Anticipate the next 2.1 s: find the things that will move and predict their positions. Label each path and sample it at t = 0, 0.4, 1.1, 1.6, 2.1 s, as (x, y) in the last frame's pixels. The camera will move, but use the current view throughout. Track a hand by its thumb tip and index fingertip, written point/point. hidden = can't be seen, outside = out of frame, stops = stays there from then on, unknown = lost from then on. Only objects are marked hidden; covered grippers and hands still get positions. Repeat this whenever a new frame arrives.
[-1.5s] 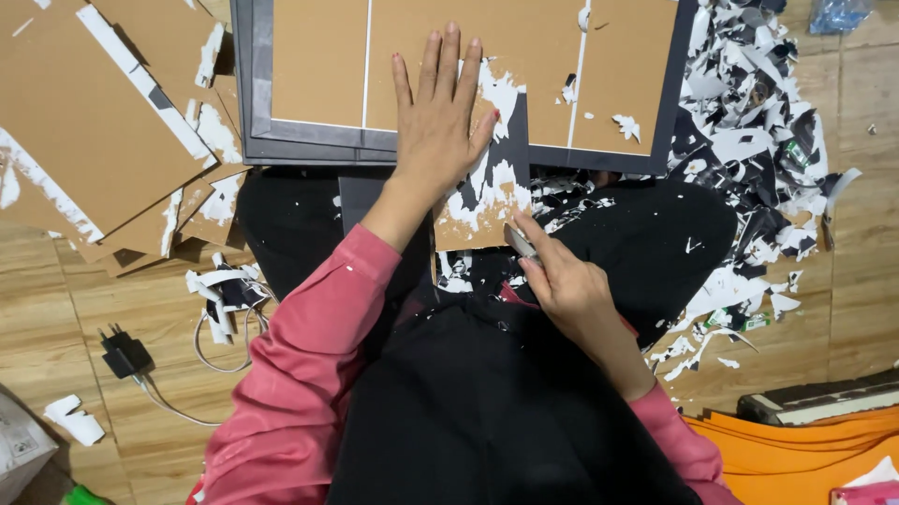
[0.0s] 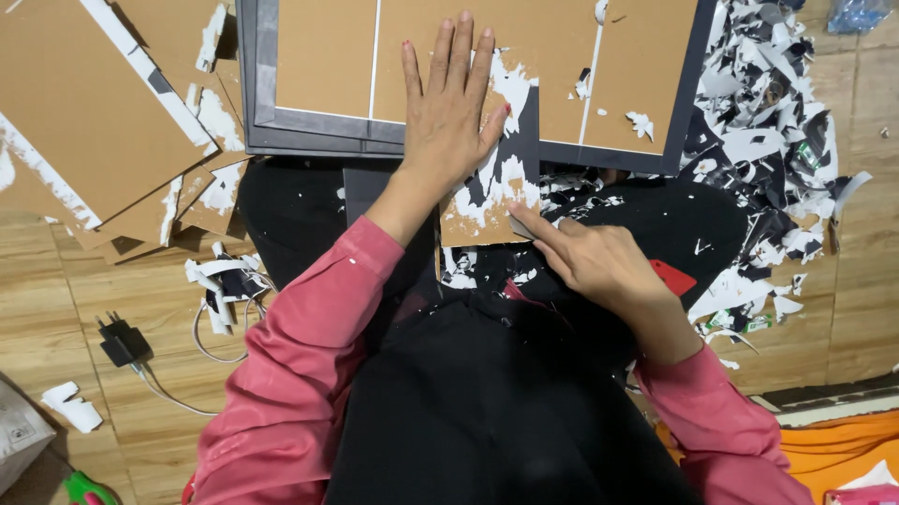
utility knife with red handle: (524, 227) (524, 221) (521, 228) (525, 226) (545, 210)
right hand: (541, 247)/(516, 206) (543, 239)/(518, 200) (542, 248)/(512, 209) (544, 242)/(517, 204) (563, 225)/(537, 193)

